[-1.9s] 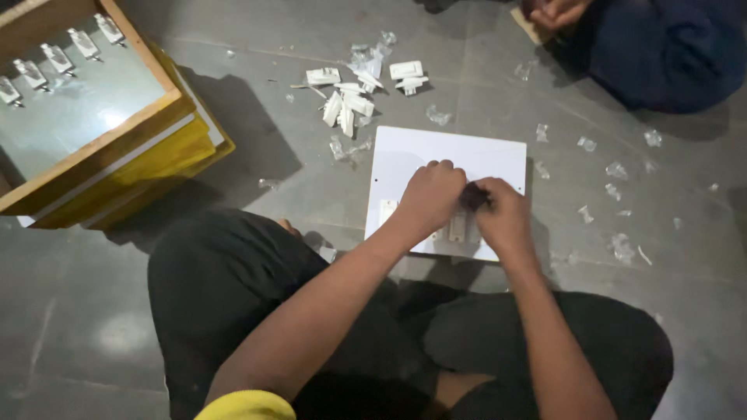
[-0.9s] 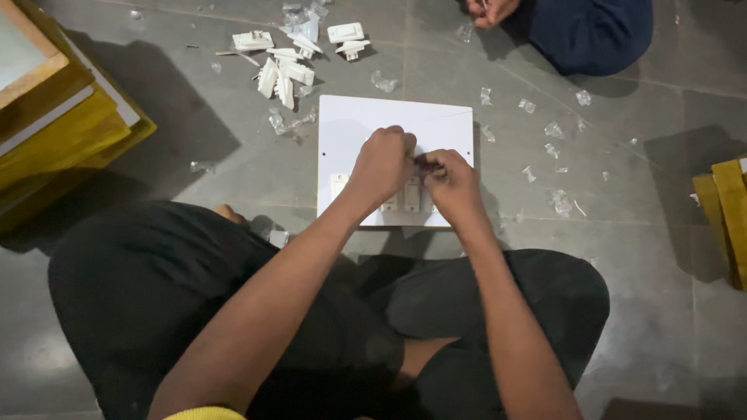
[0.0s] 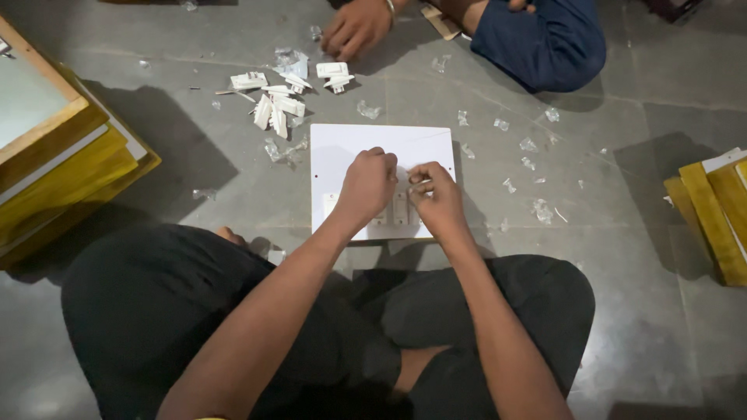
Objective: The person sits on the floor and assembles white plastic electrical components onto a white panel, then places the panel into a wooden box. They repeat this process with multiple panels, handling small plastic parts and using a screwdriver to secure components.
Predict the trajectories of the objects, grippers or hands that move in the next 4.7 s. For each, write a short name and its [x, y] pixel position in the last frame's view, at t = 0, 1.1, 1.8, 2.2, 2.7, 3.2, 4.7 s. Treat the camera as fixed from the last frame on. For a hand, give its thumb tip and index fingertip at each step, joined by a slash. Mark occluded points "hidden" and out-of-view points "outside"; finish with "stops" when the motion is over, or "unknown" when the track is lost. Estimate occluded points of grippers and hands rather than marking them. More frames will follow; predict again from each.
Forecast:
left hand: [386, 173]/[387, 174] [390, 179]/[391, 176] [391, 182]/[396, 179] [410, 220]/[414, 186] [406, 211]/[410, 189] [404, 215]/[408, 185] [355, 146]/[333, 132]
right hand: [411, 193]/[412, 176] [405, 195]/[408, 162] [419, 185]/[410, 168] [434, 208]/[435, 201] [433, 224]/[433, 215] [440, 246]/[423, 219] [425, 216]/[437, 190]

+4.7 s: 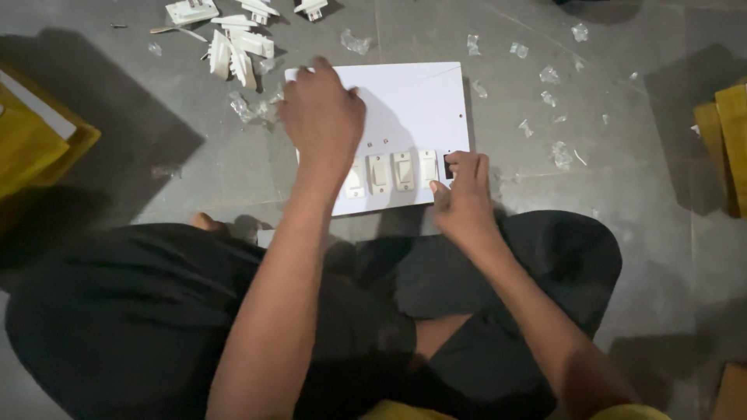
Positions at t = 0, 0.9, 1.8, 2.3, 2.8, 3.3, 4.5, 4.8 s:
wooden switch box with white panel and yellow sides: [379, 136] [379, 136] [382, 129] [372, 115] [353, 77] [405, 83] [388, 59] [429, 111]
left hand: [351, 94]/[321, 74] [389, 124]/[371, 116] [405, 202]/[427, 154] [396, 190]/[427, 137] [351, 115]/[301, 65] [383, 180]/[338, 96] [370, 126]/[341, 51] [378, 133]/[389, 83]
right hand: [436, 182]/[454, 152] [405, 131]/[400, 114] [469, 153]/[469, 160] [470, 155]/[466, 153] [465, 132]/[459, 132] [519, 125]/[513, 125] [445, 111]/[442, 107] [430, 107]/[432, 108]

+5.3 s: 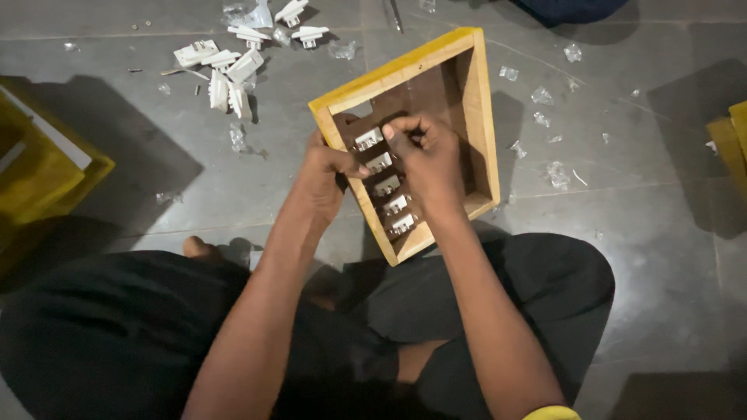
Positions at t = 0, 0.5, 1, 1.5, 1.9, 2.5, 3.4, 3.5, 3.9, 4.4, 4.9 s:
wooden switch box with white panel and yellow sides: [411, 142] [412, 145] [411, 148] [406, 152] [398, 152] [406, 157] stops
right hand: [386, 134]/[391, 134] [388, 137]/[391, 133] [407, 137]/[401, 131] [397, 157]/[393, 136] [454, 150]/[453, 136] [395, 145]/[400, 144] [386, 149]/[388, 138] [388, 153]/[388, 140] [385, 160]/[394, 148] [386, 160]/[393, 138] [393, 170]/[398, 160]

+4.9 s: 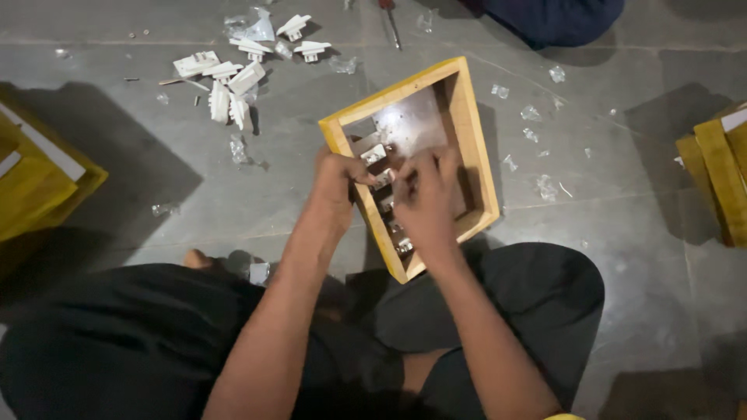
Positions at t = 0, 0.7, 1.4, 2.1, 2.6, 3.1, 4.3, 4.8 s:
wooden switch box with white panel and yellow sides: [413, 167] [406, 170] [405, 173] [405, 177] [405, 182] stops
left hand: [360, 171]/[372, 147] [353, 160]/[357, 152] [351, 166]/[355, 159] [351, 166]/[366, 154] [335, 148]/[342, 149] [331, 144]/[343, 149] [343, 149]/[351, 154] [340, 154]/[346, 154]
right hand: [398, 179]/[404, 169] [428, 215]/[464, 199] [418, 206]/[452, 198] [413, 170]/[424, 151] [410, 173]/[419, 159] [366, 169]/[355, 136] [374, 174]/[367, 148] [397, 154]/[387, 136]

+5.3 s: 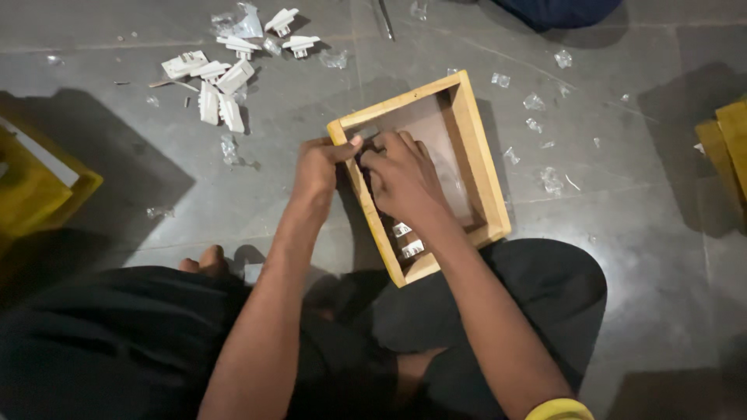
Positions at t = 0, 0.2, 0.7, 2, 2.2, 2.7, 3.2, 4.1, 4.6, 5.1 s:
right hand: [376, 174]/[362, 157] [382, 175]/[369, 155] [378, 168]/[375, 147] [383, 168]/[374, 158] [386, 171]/[374, 158] [380, 170]/[373, 157] [379, 169]/[371, 149] [396, 171]/[373, 146] [384, 175]/[372, 145] [372, 161]/[372, 128]

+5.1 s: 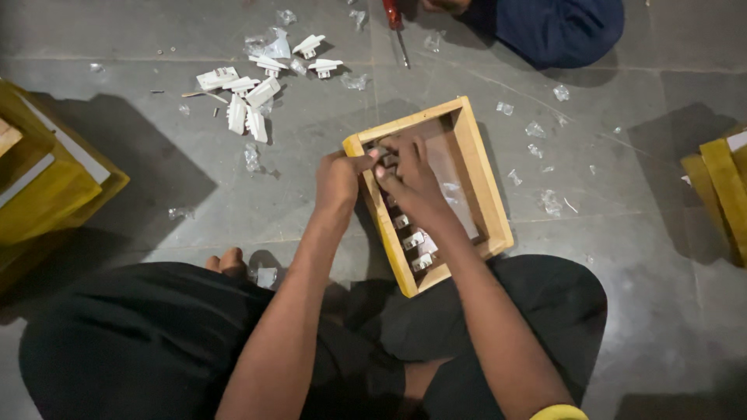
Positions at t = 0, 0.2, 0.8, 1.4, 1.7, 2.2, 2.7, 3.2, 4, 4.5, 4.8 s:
wooden switch box with white panel and yellow sides: [430, 194] [432, 194] [429, 191] [432, 191] [434, 194] [433, 194] [433, 196] [437, 231] [370, 218] [376, 213] [369, 227]
white plastic switch: [324, 66] [324, 66] [324, 66] [324, 66] [324, 66] [324, 66] [324, 66] [324, 66] hidden hidden [436, 196]
left hand: [373, 156]/[377, 161] [374, 155]/[375, 160] [378, 155]/[376, 165] [375, 157]/[376, 160] [375, 157]/[375, 162] [377, 156]/[376, 161] [376, 155]/[376, 159] [436, 258]/[422, 212] [334, 77]/[333, 60] [367, 111]/[357, 70] [422, 199]/[427, 179]
right hand: [382, 177]/[384, 146] [389, 183]/[385, 149] [366, 211]/[386, 185] [372, 212]/[382, 190] [372, 215]/[382, 189] [373, 220]/[382, 192] [372, 220]/[383, 190] [549, 163]/[490, 164] [453, 160]/[450, 157] [450, 165]/[450, 158] [441, 196]/[443, 180]

